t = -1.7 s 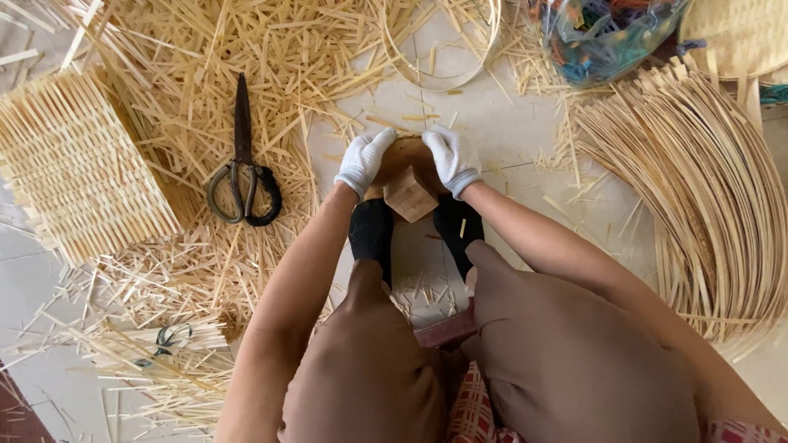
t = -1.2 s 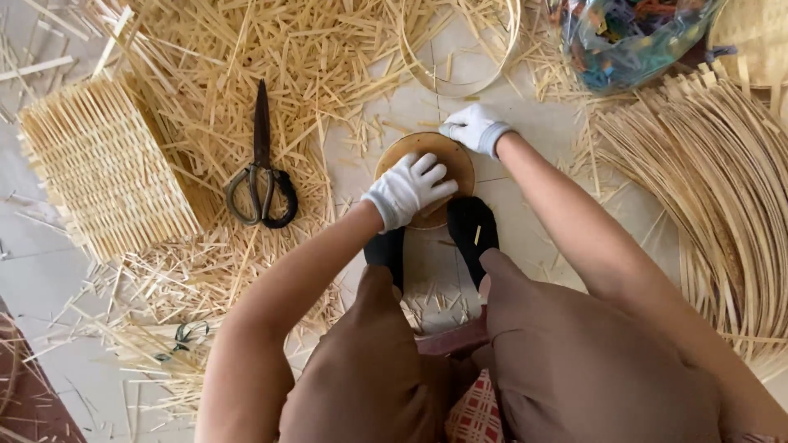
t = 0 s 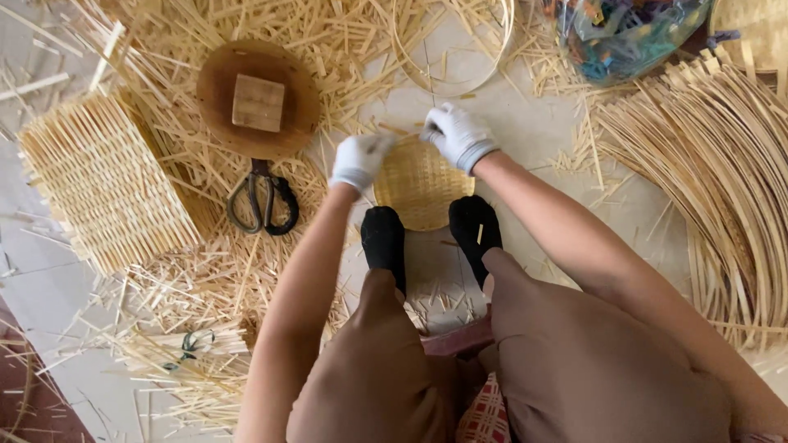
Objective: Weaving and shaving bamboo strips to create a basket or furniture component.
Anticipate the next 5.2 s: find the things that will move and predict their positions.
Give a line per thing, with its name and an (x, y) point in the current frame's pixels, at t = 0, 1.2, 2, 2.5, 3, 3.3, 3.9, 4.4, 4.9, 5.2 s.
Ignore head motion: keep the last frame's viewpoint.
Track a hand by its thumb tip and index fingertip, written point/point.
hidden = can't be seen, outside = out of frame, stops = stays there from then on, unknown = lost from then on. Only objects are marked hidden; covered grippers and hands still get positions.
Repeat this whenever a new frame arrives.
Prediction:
round woven bamboo tray: (424, 182) (417, 167) (417, 177) (424, 179) (418, 180) (423, 179) (426, 176) (435, 171) (429, 180) (429, 179)
left hand: (389, 142)/(387, 139) (372, 157)/(366, 142) (381, 144)/(377, 135) (387, 143)/(384, 143) (382, 149)/(380, 145) (381, 149)/(379, 146) (381, 161)/(378, 147) (383, 158)/(383, 142) (386, 169)/(382, 155) (387, 170)/(386, 147)
right hand: (423, 136)/(429, 126) (461, 183)/(472, 174) (451, 142)/(458, 134) (414, 125)/(413, 126) (423, 130)/(426, 131) (434, 133)/(432, 127) (671, 181)/(682, 182) (668, 144)/(654, 129) (453, 131)/(455, 126) (445, 133)/(448, 128)

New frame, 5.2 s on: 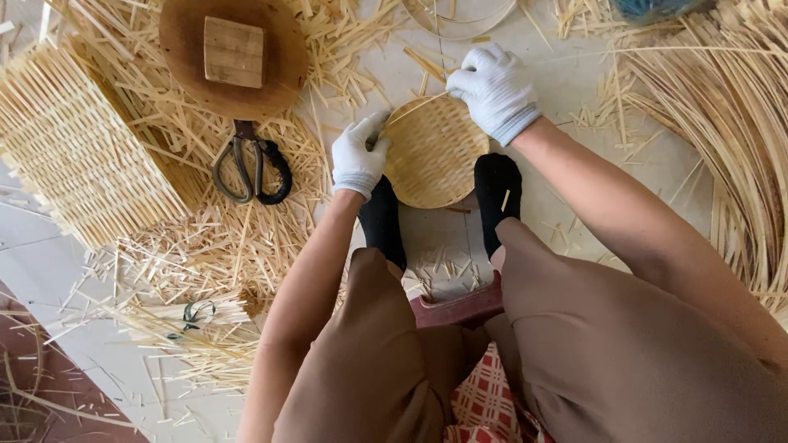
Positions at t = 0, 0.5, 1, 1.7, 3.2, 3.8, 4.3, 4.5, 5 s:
long thin bamboo strip: (438, 95) (440, 105) (428, 103) (481, 124) (397, 117) (436, 97) (425, 108) (424, 106) (425, 90)
small purple clip: hidden hidden hidden hidden (392, 169) (400, 192) (403, 206) (403, 205) (435, 204)
left hand: (387, 141)/(385, 114) (399, 124)/(399, 111) (395, 124)/(398, 116) (403, 117)/(401, 109) (397, 125)/(389, 114) (395, 147)/(389, 141) (398, 126)/(393, 116) (395, 124)/(394, 117) (395, 127)/(403, 108)
right hand: (451, 97)/(454, 90) (441, 112)/(452, 102) (434, 111)/(433, 102) outside (411, 97)/(413, 98) (468, 99)/(463, 79) (447, 115)/(439, 103) (444, 108)/(438, 97) (443, 92)/(446, 74)

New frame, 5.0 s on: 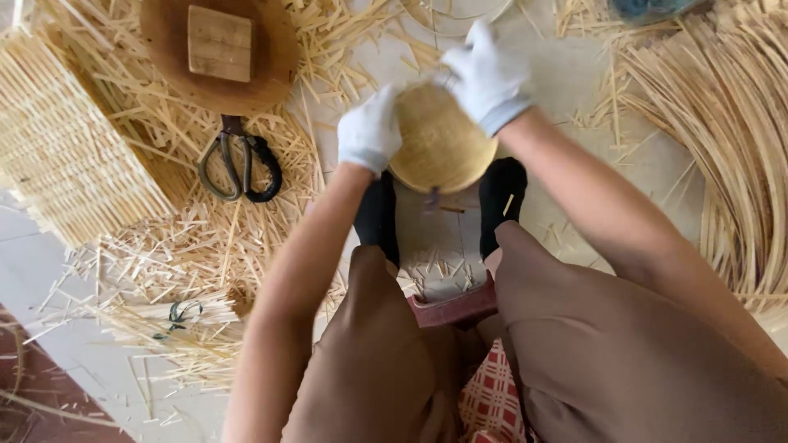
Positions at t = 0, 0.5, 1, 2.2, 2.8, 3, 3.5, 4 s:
round woven bamboo tray: (441, 137) (440, 138) (435, 144) (426, 142) (430, 149) stops
long thin bamboo strip: (425, 81) (434, 83) (422, 198) (429, 197) (429, 203) stops
small purple clip: (433, 199) (456, 198) (450, 201) hidden hidden hidden hidden (457, 100)
left hand: (393, 120)/(401, 100) (381, 151)/(392, 96) (425, 91)/(440, 81) (399, 97)/(403, 83) (379, 133)/(382, 112) (377, 138)/(388, 96) (379, 145)/(397, 98) (379, 147)/(399, 98)
right hand: (443, 84)/(447, 65) (459, 97)/(459, 82) (454, 95)/(461, 86) (438, 92)/(444, 82) (427, 100)/(435, 92) (423, 102)/(424, 86) (422, 97)/(425, 92) (445, 126)/(454, 86)

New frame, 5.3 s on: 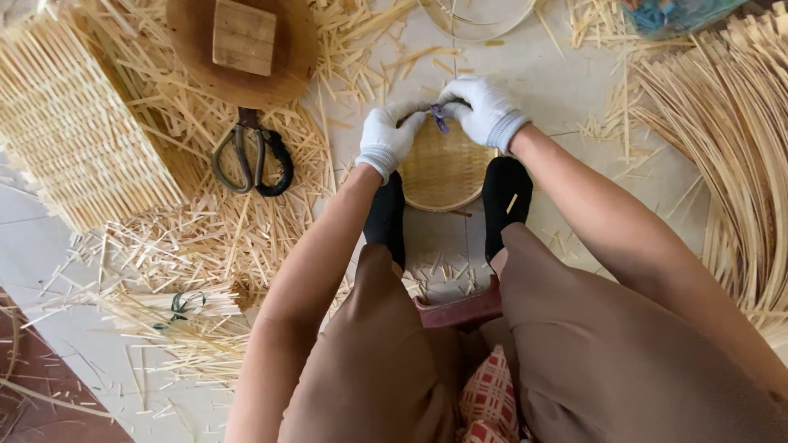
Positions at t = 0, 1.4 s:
square woven bamboo mat: (76, 126) outside
left hand: (425, 117)/(430, 107) (68, 225)/(46, 211)
right hand: (444, 111)/(442, 107) outside

